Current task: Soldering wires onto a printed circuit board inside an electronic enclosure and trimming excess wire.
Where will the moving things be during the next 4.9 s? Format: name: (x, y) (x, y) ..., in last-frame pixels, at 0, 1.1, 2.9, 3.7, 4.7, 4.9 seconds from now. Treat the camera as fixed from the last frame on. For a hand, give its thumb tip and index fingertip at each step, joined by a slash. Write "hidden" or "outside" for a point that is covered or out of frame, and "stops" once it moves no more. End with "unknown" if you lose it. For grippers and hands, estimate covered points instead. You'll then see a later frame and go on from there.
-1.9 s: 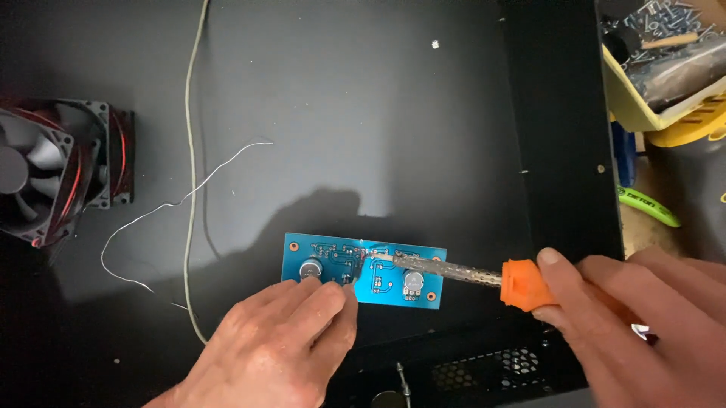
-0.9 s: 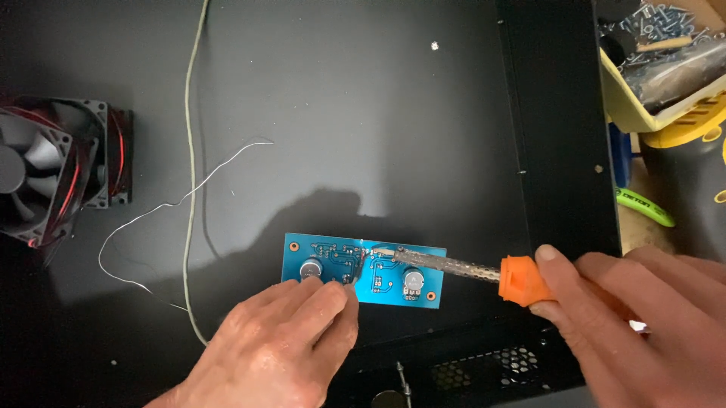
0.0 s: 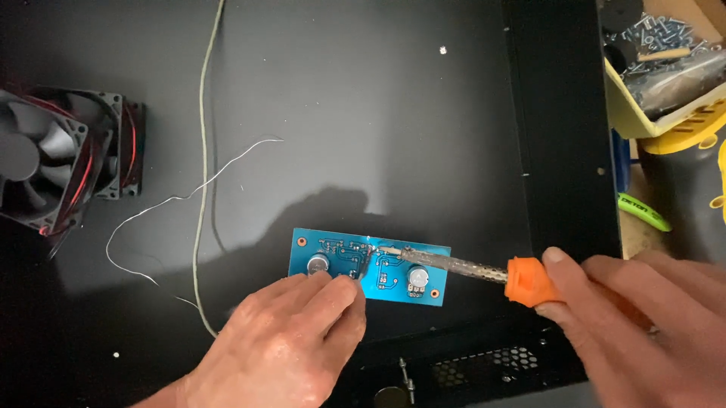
orange-handled soldering iron: (522, 281) (570, 254) (679, 294) outside outside outside
blue circuit board with two potentiometers: (370, 267) (370, 267) (335, 283) outside outside outside
grey insulated cable: (203, 210) (216, 211) (163, 239) hidden outside outside
left hand: (341, 305)/(346, 314) (332, 313)/(355, 291) (252, 293)/(329, 277) unknown
right hand: (556, 330)/(551, 265) (604, 300)/(618, 235) (689, 310)/(706, 253) outside outside outside

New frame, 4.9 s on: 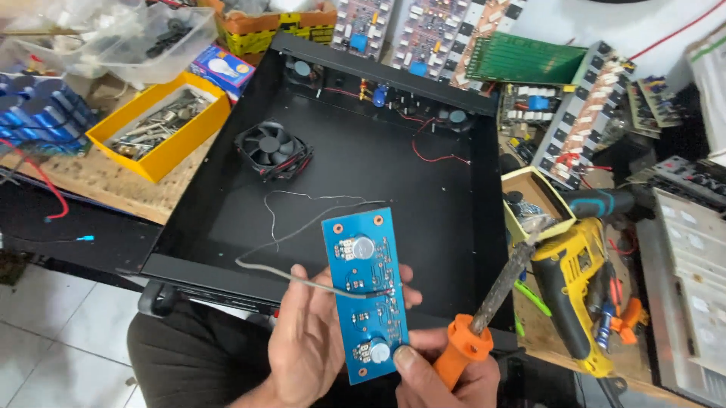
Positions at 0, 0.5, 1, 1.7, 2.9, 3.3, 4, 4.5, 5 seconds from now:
orange-handled soldering iron: (470, 335) (447, 332) (445, 337) (493, 325) (447, 276) (429, 273) (438, 286) (447, 280) (608, 329)
blue circuit board with two potentiometers: (365, 295) (350, 298) (348, 298) (343, 291) (367, 303) (364, 294) (368, 296) (366, 292) (353, 279)
grey insulated cable: (252, 252) (239, 260) (238, 266) (224, 258) (259, 271) (263, 265) (263, 264) (269, 262) (276, 260)
left hand: (301, 269)/(391, 266) (314, 267)/(381, 277) (316, 273)/(382, 263) (313, 267)/(369, 279) (341, 278)/(386, 288) (336, 265)/(383, 285) (339, 266)/(384, 282) (341, 263)/(391, 281) (322, 266)/(380, 241)
right hand: (400, 352)/(404, 344) (385, 353)/(391, 341) (381, 354)/(383, 343) (436, 328)/(435, 312) (403, 295)/(395, 301) (406, 293)/(397, 296) (403, 291)/(400, 283) (410, 291)/(405, 279) (557, 337)/(566, 318)

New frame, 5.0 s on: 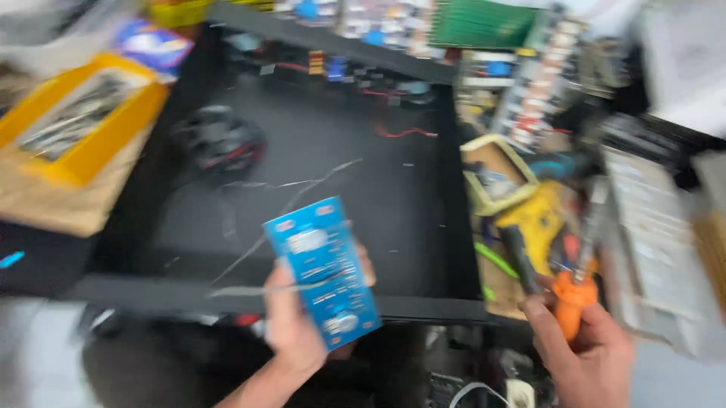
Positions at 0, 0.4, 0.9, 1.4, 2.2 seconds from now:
orange-handled soldering iron: (575, 289) outside (685, 237) hidden hidden
blue circuit board with two potentiometers: (322, 273) (317, 261) (311, 247) (314, 259) (347, 211)
grey insulated cable: (233, 266) (291, 204) (249, 263) (231, 268) (236, 252)
left hand: (285, 266)/(347, 229) (296, 233)/(295, 220) (287, 252)/(331, 211) (282, 254)/(322, 202) (309, 219)/(356, 207)
right hand: (529, 303)/(536, 282) outside (661, 254)/(667, 257) unknown

